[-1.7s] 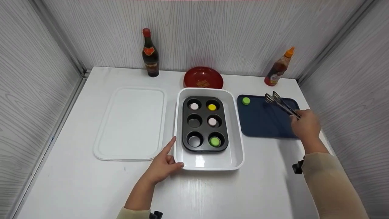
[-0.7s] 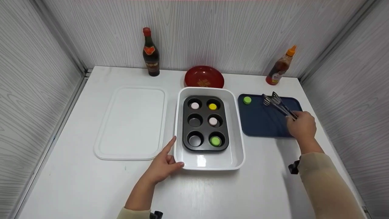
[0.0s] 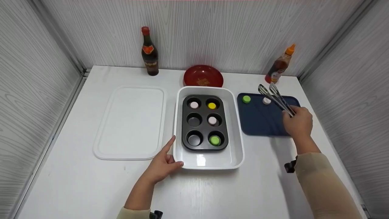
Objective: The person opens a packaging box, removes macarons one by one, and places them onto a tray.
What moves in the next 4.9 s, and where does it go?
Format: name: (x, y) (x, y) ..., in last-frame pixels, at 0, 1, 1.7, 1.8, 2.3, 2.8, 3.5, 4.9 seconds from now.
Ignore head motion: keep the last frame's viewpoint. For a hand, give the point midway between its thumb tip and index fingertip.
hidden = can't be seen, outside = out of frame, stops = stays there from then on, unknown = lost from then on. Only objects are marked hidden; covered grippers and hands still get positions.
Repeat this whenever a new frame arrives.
metal tongs: (277, 100) (244, 96) (218, 104) (215, 103) (211, 103) (208, 105) (208, 104) (241, 92)
pale pink macaron: (194, 105) (194, 105) (194, 105) (194, 105) (194, 105) (194, 105) (194, 102) (226, 84)
right hand: (284, 105) (252, 103) (227, 107) (225, 107) (220, 106) (217, 105) (216, 105) (251, 97)

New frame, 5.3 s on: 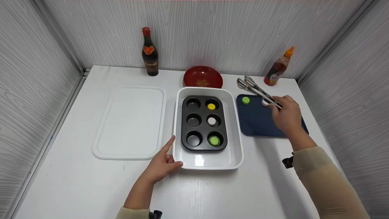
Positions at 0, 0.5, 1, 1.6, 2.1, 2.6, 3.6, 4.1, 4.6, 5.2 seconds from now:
metal tongs: (259, 92) (284, 93) (297, 97) (301, 105) (301, 108) (299, 108) (290, 106) (276, 106) (255, 119) (242, 138)
pale pink macaron: (244, 83) (269, 81) (284, 87) (290, 97) (289, 102) (285, 105) stops
right hand: (268, 97) (292, 98) (305, 104) (309, 112) (308, 115) (306, 114) (297, 114) (286, 115) (266, 126) (253, 142)

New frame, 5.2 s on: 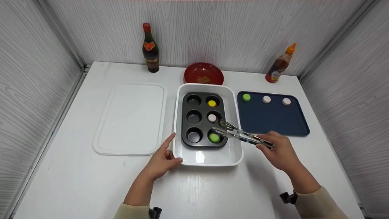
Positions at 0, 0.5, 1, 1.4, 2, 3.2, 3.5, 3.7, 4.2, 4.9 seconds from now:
metal tongs: (242, 135) (238, 139) (236, 139) (237, 139) (241, 135) (267, 123) (272, 126) (274, 129) stops
green macaron: (214, 137) (214, 137) (215, 135) (215, 134) (216, 128) (243, 111) (249, 114) (250, 117) (250, 123) (250, 124)
right hand: (253, 139) (250, 142) (247, 142) (248, 142) (252, 139) (278, 130) (283, 134) (284, 135) (282, 139) (282, 138)

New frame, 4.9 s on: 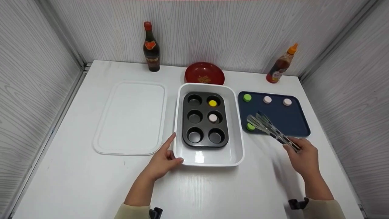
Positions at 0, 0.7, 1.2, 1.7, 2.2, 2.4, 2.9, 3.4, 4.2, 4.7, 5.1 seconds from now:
metal tongs: (274, 131) (259, 121) (247, 119) (237, 120) (233, 122) (233, 123) (231, 123) (230, 123) (236, 121) (248, 116) (262, 114)
pale pink macaron: (213, 118) (213, 118) (213, 118) (213, 118) (213, 118) (213, 118) (213, 117) (214, 116) (218, 111) (231, 105) (244, 100)
right hand: (283, 138) (269, 129) (256, 126) (249, 127) (243, 128) (242, 128) (240, 127) (239, 127) (246, 127) (258, 125) (271, 123)

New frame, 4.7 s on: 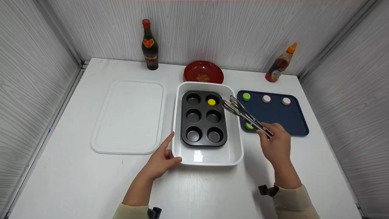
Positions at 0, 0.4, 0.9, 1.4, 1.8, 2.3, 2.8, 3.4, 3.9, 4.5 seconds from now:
metal tongs: (247, 116) (261, 113) (278, 115) (291, 125) (293, 132) (290, 138) (294, 137) (282, 127) (257, 116) (234, 108)
pale pink macaron: (230, 104) (243, 99) (262, 100) (275, 110) (276, 119) (272, 125) stops
right hand: (257, 124) (270, 123) (288, 125) (301, 135) (302, 142) (299, 146) (302, 146) (290, 137) (266, 124) (244, 114)

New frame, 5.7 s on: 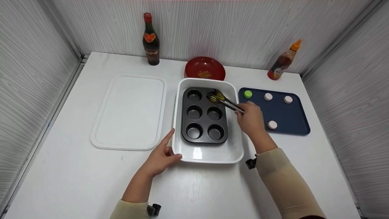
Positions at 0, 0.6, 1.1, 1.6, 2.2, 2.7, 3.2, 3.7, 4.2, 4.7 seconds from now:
metal tongs: (226, 102) (229, 102) (235, 102) (227, 103) (229, 102) (243, 102) (265, 105) (283, 108) (306, 123) (308, 134)
yellow macaron: (213, 98) (215, 97) (212, 96) (214, 95) (215, 93) (228, 90) (250, 91) (269, 93) (293, 108) (295, 119)
right hand: (233, 105) (236, 105) (244, 108) (234, 105) (237, 106) (252, 108) (274, 113) (292, 116) (313, 131) (317, 141)

